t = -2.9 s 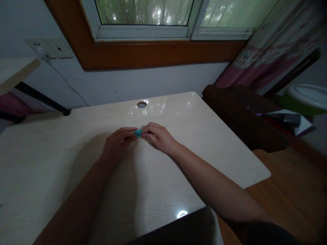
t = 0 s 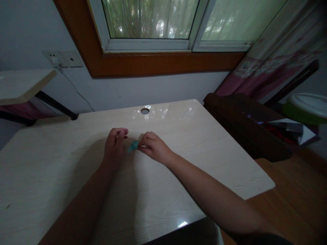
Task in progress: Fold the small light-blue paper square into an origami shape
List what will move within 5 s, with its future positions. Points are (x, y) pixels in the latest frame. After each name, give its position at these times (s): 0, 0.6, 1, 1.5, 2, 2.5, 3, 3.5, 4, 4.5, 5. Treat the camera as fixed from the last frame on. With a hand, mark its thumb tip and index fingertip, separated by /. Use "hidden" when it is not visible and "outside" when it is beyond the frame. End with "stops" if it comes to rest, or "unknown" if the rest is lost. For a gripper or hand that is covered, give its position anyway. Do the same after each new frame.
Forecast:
small light-blue folded paper: (134, 146) (140, 138) (140, 141) (139, 143) (140, 143) (140, 141) (140, 143) (139, 142) (140, 142) (140, 144) (141, 146)
left hand: (123, 132)/(127, 132) (135, 140)/(136, 143) (136, 140)/(138, 142) (137, 142)/(140, 143) (136, 141)/(138, 141) (138, 145)/(138, 141) (137, 146)/(139, 143) (135, 144)/(137, 141) (140, 145)/(138, 139) stops
right hand: (139, 149)/(138, 147) (142, 144)/(139, 142) (148, 136)/(145, 137) (143, 141)/(141, 141) (144, 141)/(142, 142) (145, 141)/(143, 140) (145, 143)/(143, 143) stops

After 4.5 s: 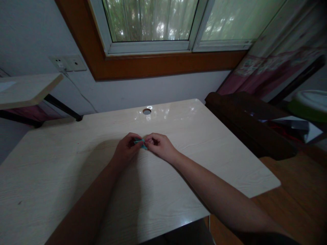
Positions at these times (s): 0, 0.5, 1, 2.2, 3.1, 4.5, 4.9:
right hand: (146, 145)/(145, 144) (146, 143)/(145, 143) (147, 141)/(147, 141) (148, 138)/(147, 137) (147, 140)/(146, 139) (145, 142)/(145, 142) (145, 143)/(146, 142)

